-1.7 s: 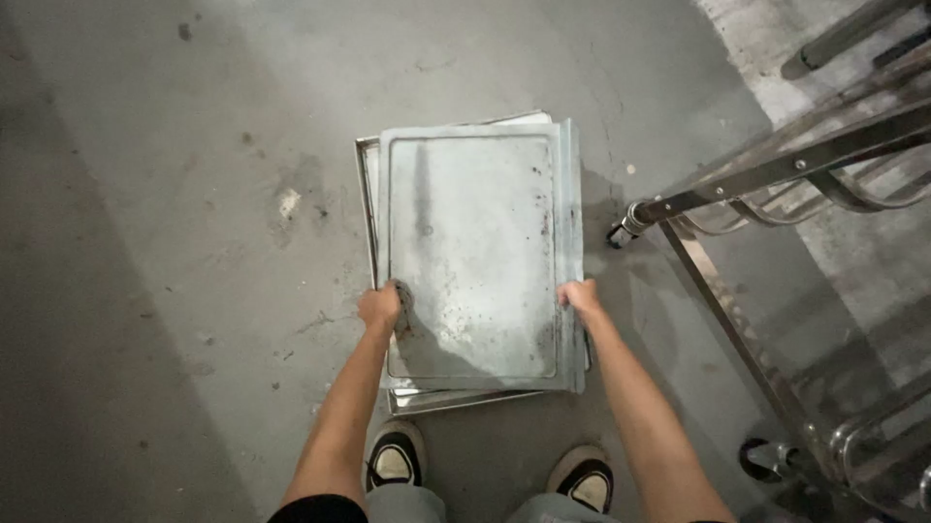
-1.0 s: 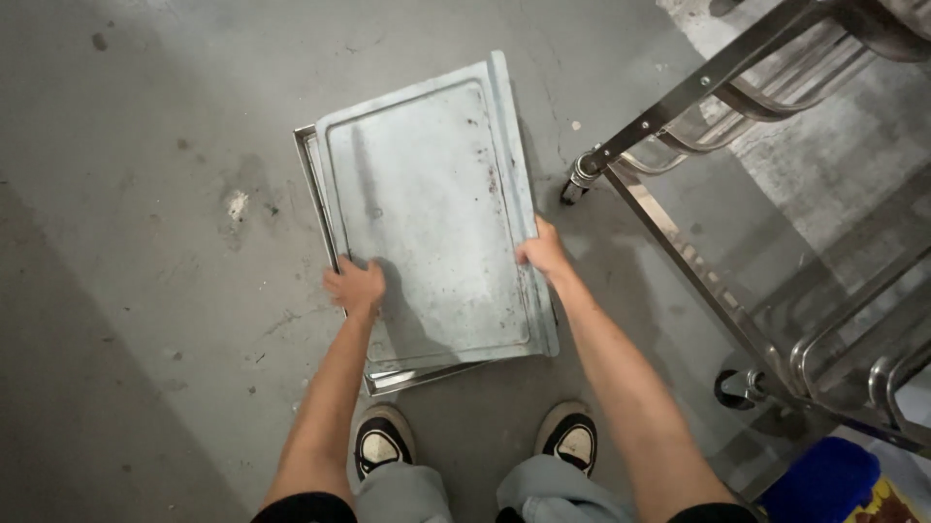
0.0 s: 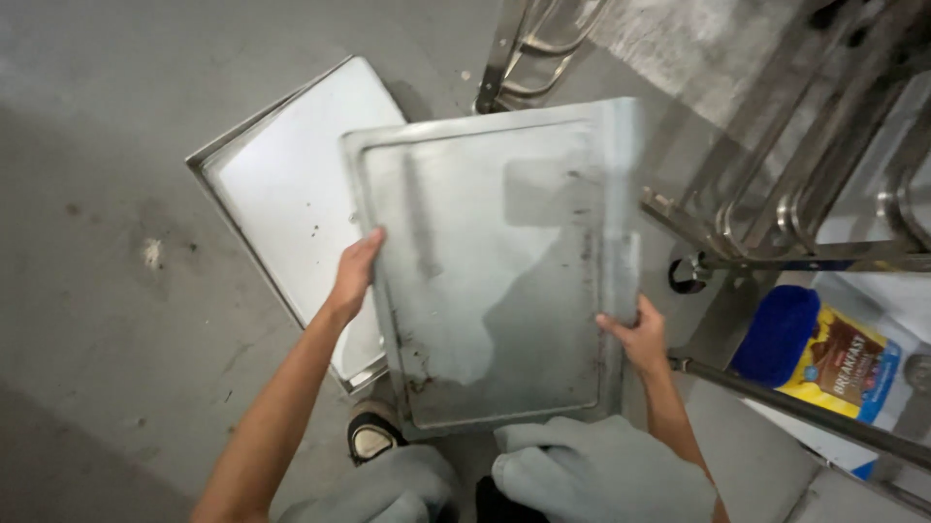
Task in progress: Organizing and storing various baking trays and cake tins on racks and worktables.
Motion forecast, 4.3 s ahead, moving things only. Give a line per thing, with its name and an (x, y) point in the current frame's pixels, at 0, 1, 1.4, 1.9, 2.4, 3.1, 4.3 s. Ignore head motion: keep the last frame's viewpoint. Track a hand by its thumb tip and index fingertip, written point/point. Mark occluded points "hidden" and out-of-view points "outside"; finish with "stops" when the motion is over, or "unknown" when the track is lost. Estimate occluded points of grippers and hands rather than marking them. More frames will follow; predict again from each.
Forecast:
stained grey baking tray: (498, 269) (593, 221) (614, 214) (627, 197) (580, 214) (549, 240) (651, 169)
left hand: (375, 235)/(389, 235) (452, 255)/(455, 232) (447, 263)/(459, 231) (458, 249)/(463, 217) (436, 239)/(440, 226) (376, 221)/(393, 219) (519, 202)/(515, 190)
right hand: (594, 322)/(604, 298) (652, 314)/(664, 298) (682, 297)/(683, 279) (696, 272)/(699, 257) (637, 305)/(627, 292) (723, 296)/(683, 265) (733, 259)/(725, 247)

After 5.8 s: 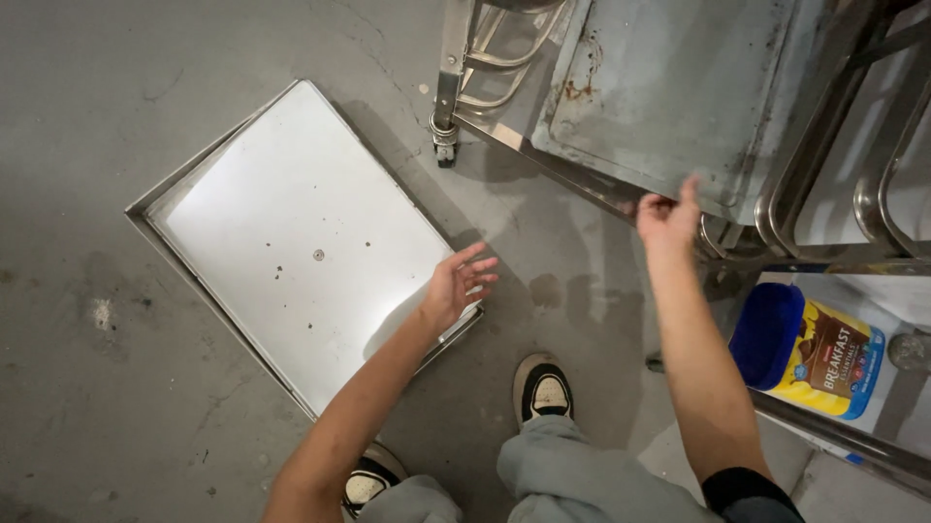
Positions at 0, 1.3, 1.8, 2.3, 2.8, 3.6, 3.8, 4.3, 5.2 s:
stained grey baking tray: (676, 87) outside outside outside outside outside outside outside outside
left hand: (473, 247)/(485, 243) (436, 261)/(450, 257) (435, 258)/(449, 256) (443, 259)/(457, 258) (438, 253)/(453, 251) (441, 252)/(454, 250) (440, 251)/(452, 250) (443, 264)/(451, 254) (450, 283)/(450, 278)
right hand: (702, 180)/(679, 183) (676, 78)/(669, 77) (656, 68)/(638, 63) (644, 48)/(624, 45) (634, 34)/(615, 28) (642, 24)/(623, 21) (644, 27)/(627, 26) (652, 48)/(638, 50) (649, 226)/(661, 192)

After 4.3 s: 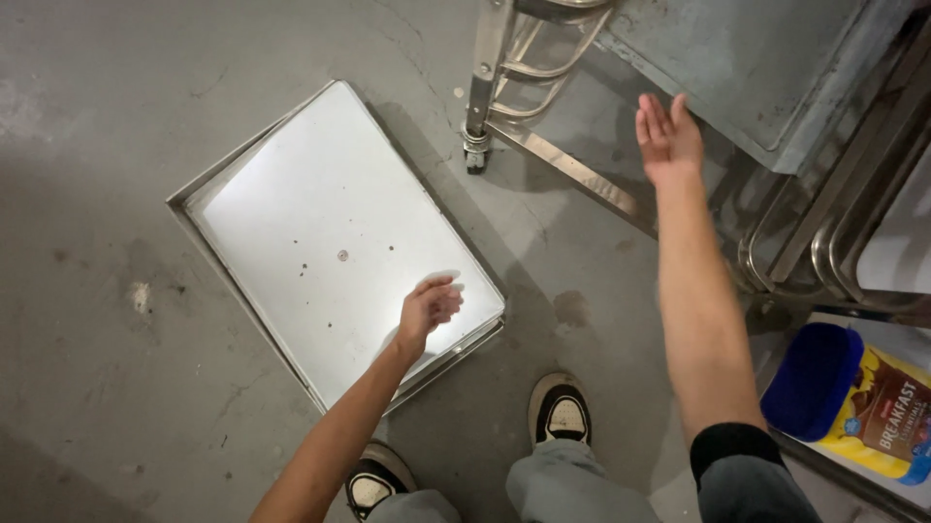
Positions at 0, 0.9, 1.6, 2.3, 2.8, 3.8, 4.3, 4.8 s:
shiny flat silver baking tray with dark spots: (336, 247) (336, 247) (458, 301) (585, 313) (741, 357) outside outside outside
left hand: (444, 290)/(453, 280) (445, 305)/(445, 299) (482, 325)/(454, 314) (469, 331)/(474, 321) (492, 368)/(511, 341) (681, 186)/(683, 180) (734, 116)/(743, 115) (596, 155)/(600, 154)
right hand: (688, 97)/(672, 96) (659, 277)/(676, 243) (663, 239)/(659, 252) (720, 298)/(718, 322) (801, 425)/(786, 417) (924, 324)/(911, 312) (896, 267)/(855, 241) outside/(920, 109)

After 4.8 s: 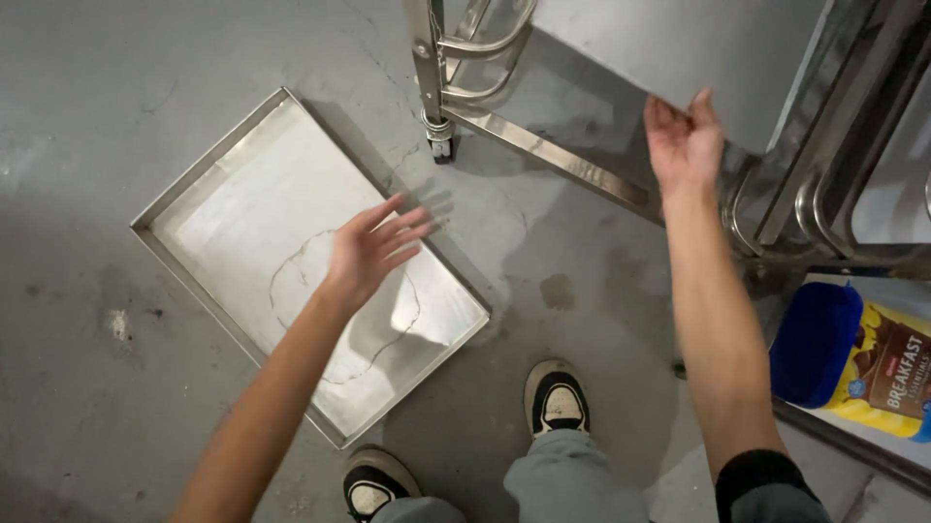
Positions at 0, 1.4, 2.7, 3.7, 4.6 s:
shiny flat silver baking tray with dark spots: (706, 22) outside outside outside outside
deep rectangular metal pan with ring mark: (305, 264) (305, 264) (305, 264) (365, 226) (360, 231)
left hand: (379, 207)/(403, 195) (300, 281)/(323, 269) (314, 285)/(334, 276) (352, 328)/(334, 321) (353, 334)/(356, 325)
right hand: (713, 90)/(689, 79) (715, 39)/(710, 34) (732, 17)/(724, 14) (777, 41)/(760, 38) (768, 71)/(767, 52)

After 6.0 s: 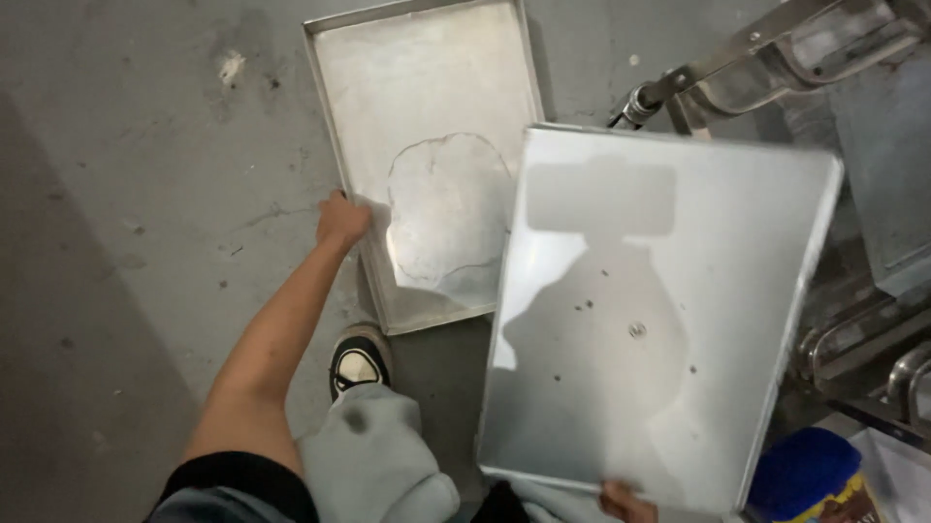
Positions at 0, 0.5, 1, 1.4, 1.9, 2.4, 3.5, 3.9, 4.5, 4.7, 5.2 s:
shiny flat silver baking tray with dark spots: hidden (487, 231) (459, 181) (445, 181) (444, 183) (441, 256) (650, 347) (703, 325) (763, 280) (741, 246) (845, 266)
deep rectangular metal pan with ring mark: (432, 167) (433, 60) (419, 49) (491, 319) (485, 333) (455, 445) (485, 470) (545, 455) (610, 397) (596, 357) (730, 313)
left hand: (366, 212)/(339, 197) (347, 187)/(354, 197) (374, 228)/(370, 217) (365, 237)/(357, 223) (365, 261)/(356, 267) (318, 304)/(333, 324) (546, 292)/(509, 304) (604, 262)/(558, 268) (630, 222)/(597, 231) (626, 318)/(618, 306) (699, 248)/(684, 261)

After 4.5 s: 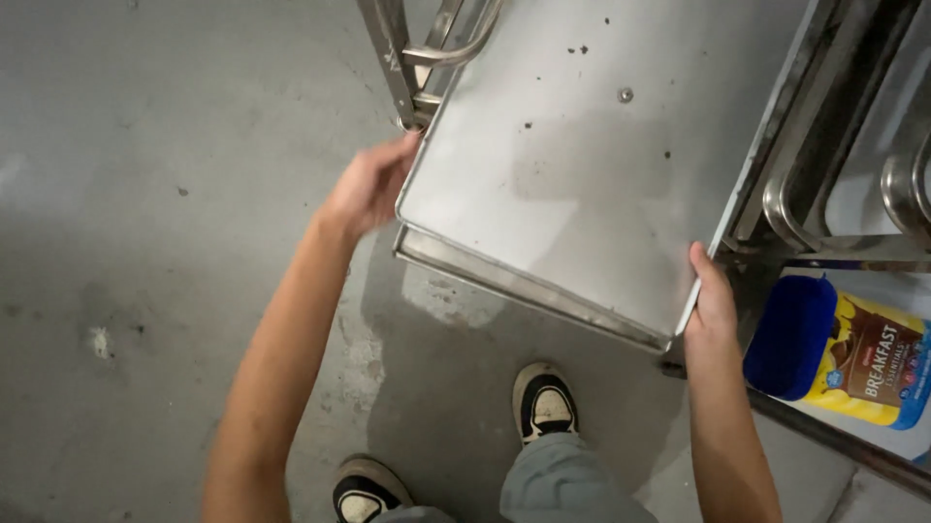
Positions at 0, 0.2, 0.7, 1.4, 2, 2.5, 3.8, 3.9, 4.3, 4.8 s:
shiny flat silver baking tray with dark spots: (618, 109) (616, 83) (679, 47) outside (699, 16) (689, 9) outside outside outside outside
deep rectangular metal pan with ring mark: (524, 295) (535, 263) (595, 161) (652, 73) (618, 74) (622, 59) (615, 23) (615, 19) (614, 20) outside
left hand: (418, 133)/(429, 153) (424, 220)/(460, 210) (525, 116)/(535, 134) (585, 24)/(582, 15) (573, 44)/(564, 40) (577, 20)/(566, 14) (583, 9)/(567, 10) (584, 5)/(571, 6) outside/(572, 5) (428, 216)/(443, 212)
right hand: (696, 245)/(680, 240) (729, 216)/(702, 212) (761, 237)/(699, 201) (696, 271)/(661, 238) (688, 134)/(686, 135) (698, 108)/(696, 112) (645, 18)/(644, 0) (653, 15)/(645, 5) (645, 28)/(638, 13) (649, 29)/(642, 7)

